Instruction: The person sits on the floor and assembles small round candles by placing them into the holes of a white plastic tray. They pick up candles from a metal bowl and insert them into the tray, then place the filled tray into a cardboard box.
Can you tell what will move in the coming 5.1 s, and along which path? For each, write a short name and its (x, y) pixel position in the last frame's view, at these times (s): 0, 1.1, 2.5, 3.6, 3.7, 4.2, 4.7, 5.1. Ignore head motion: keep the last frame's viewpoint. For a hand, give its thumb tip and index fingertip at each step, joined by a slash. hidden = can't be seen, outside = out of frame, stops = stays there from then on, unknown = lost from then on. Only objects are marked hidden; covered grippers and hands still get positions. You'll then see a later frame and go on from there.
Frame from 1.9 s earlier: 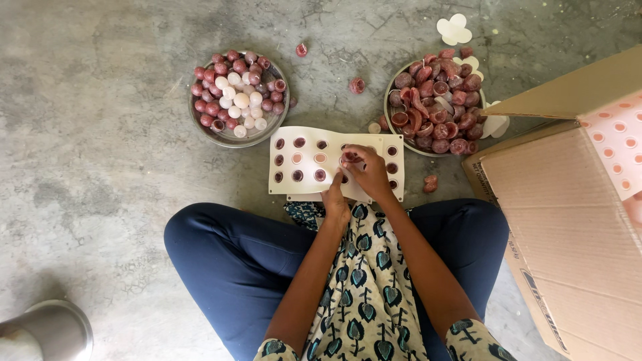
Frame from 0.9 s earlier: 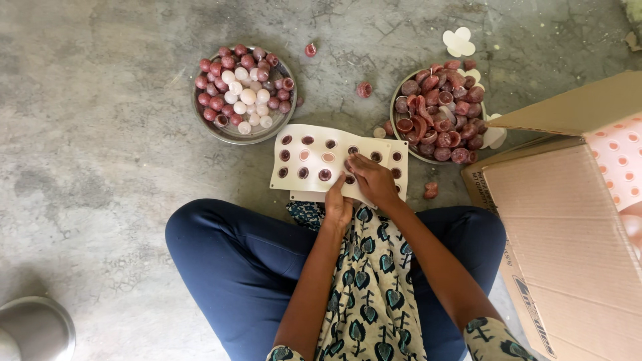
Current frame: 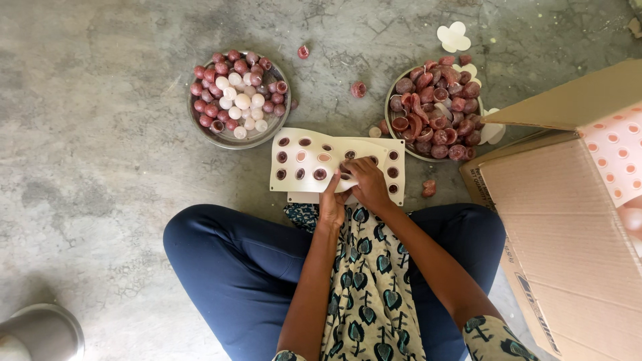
small round red candle: (217, 126) (217, 126) (217, 126) (210, 129) (219, 129) (353, 148) (327, 163) (322, 162)
left hand: (338, 171)/(338, 164) (348, 177)/(342, 167) (334, 185)/(335, 181) (319, 180)/(316, 172) (321, 179)/(314, 172) (312, 168)/(316, 164) (315, 167)/(310, 162) (312, 166)/(306, 161)
right hand: (355, 181)/(344, 164) (346, 176)/(342, 161) (340, 176)/(342, 170) (214, 133)/(205, 123) (223, 137)/(217, 126) (354, 153)/(352, 137) (328, 168)/(321, 157) (323, 169)/(319, 155)

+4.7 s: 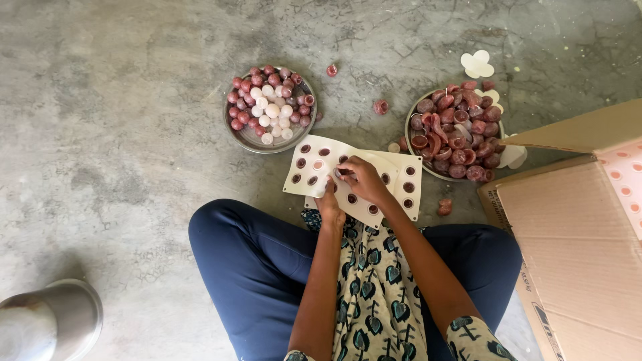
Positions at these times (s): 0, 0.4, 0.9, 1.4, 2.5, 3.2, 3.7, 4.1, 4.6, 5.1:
small round red candle: (342, 172) (337, 171) (334, 173) (335, 177) (329, 173) (327, 174) (329, 172) (348, 177) hidden hidden
small round red candle: hidden hidden hidden hidden (256, 131) (252, 133) (297, 124) (339, 159) (288, 139) (280, 137)
right hand: (342, 178)/(337, 167) (337, 178)/(335, 165) (340, 179)/(335, 170) (340, 183)/(335, 174) (333, 182)/(338, 172) (252, 140)/(257, 133) (297, 127)/(299, 107) (342, 161)/(344, 153) (309, 154)/(306, 142) (276, 142)/(275, 135)

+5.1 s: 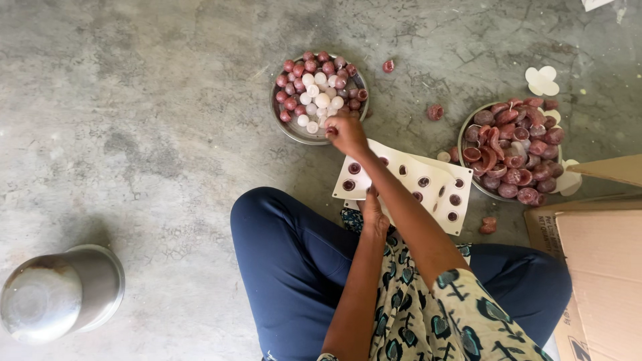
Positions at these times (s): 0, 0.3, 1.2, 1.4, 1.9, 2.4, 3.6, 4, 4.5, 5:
white silicone mold tray with fifteen holes: (389, 182) (395, 187) (401, 181) (400, 182) (402, 179) (404, 184) (404, 187) (410, 185) (401, 186) (392, 183)
small round red candle: (331, 130) (392, 161) (403, 171) (402, 172) (398, 172) (401, 172) (401, 179) (398, 177) (394, 176) (391, 174)
left hand: (377, 181)/(372, 175) (378, 179)/(368, 171) (388, 177)/(387, 170) (389, 179)/(388, 172) (393, 181)/(388, 173) (389, 178)/(382, 171) (385, 182)/(379, 175) (394, 181)/(392, 173) (381, 179)/(378, 170) (375, 178)/(382, 171)
right hand: (325, 135)/(325, 127) (392, 165)/(390, 152) (399, 176)/(403, 163) (401, 180)/(401, 167) (403, 180)/(402, 175) (397, 177)/(398, 172) (396, 181)/(408, 180) (402, 179)/(418, 178) (389, 175)/(406, 178) (388, 177)/(404, 175)

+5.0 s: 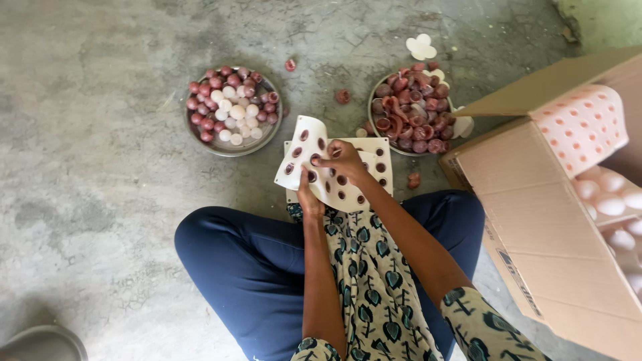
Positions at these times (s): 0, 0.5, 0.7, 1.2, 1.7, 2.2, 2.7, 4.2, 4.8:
white silicone mold tray with fifteen holes: (320, 167) (318, 167) (319, 167) (320, 167) (339, 158) (345, 170) (342, 170) (339, 173) (336, 168)
small round red candle: (316, 159) (316, 160) (316, 161) (316, 161) (339, 153) (341, 156) (338, 156) stops
left hand: (303, 168)/(308, 159) (310, 170)/(309, 164) (311, 169)/(310, 163) (304, 170)/(312, 161) (341, 155)/(335, 146) (347, 153)/(338, 145) (342, 155)/(336, 156) (340, 162)/(337, 165) (331, 156)/(325, 155)
right hand: (314, 163)/(328, 157) (313, 165)/(320, 150) (312, 163)/(318, 151) (319, 159)/(324, 150) (347, 157)/(345, 147) (349, 157)/(349, 153) (345, 159)/(344, 159) (338, 172)/(341, 158) (338, 171)/(345, 154)

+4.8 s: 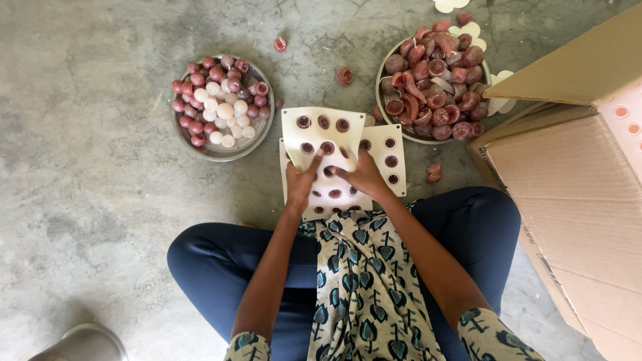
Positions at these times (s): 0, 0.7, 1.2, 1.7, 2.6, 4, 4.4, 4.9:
white silicone mold tray with fifteen holes: (329, 166) (337, 165) (336, 161) (289, 185) (339, 144) (355, 157) (357, 152) (354, 143)
small round red candle: (327, 147) (336, 158) (336, 150) hidden hidden hidden hidden hidden
left hand: (321, 154)/(317, 151) (330, 158)/(325, 149) (326, 152)/(320, 144) (302, 160)/(308, 138) (305, 132)/(303, 120) (304, 149)/(291, 148) (310, 148)/(293, 139) (301, 140)/(291, 137)
right hand: (330, 170)/(341, 148) (333, 163)/(342, 146) (338, 150)/(350, 140) (258, 237)/(250, 204) (408, 164)/(414, 148) (398, 132)/(410, 122) (390, 138)/(415, 117) (398, 134)/(409, 116)

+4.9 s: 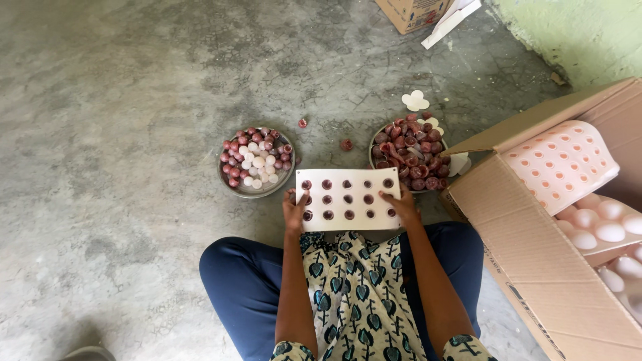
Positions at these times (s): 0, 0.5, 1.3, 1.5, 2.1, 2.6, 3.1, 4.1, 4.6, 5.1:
white silicone mold tray with fifteen holes: (348, 200) (344, 204) (339, 197) (333, 195) (337, 201) stops
pink silicone mold with many small holes: (560, 163) (560, 163) (560, 163) (560, 163) (560, 163) (560, 163) (560, 163) (560, 163) (556, 171) (593, 164)
left hand: (308, 193)/(301, 192) (306, 200)/(299, 203) (301, 195)/(290, 193) (315, 190)/(297, 179) (336, 198)/(328, 181) (337, 199)/(330, 181) (341, 195)/(335, 178) (348, 207)/(343, 190) (347, 209)/(342, 194) (347, 205)/(343, 188)
right hand: (381, 193)/(389, 183) (375, 196)/(381, 192) (372, 192)/(384, 184) (361, 190)/(377, 174) (339, 198)/(341, 181) (340, 197)/(343, 180) (359, 206)/(361, 192) (565, 197)/(584, 191) (548, 194)/(558, 191) (610, 162)/(618, 159)

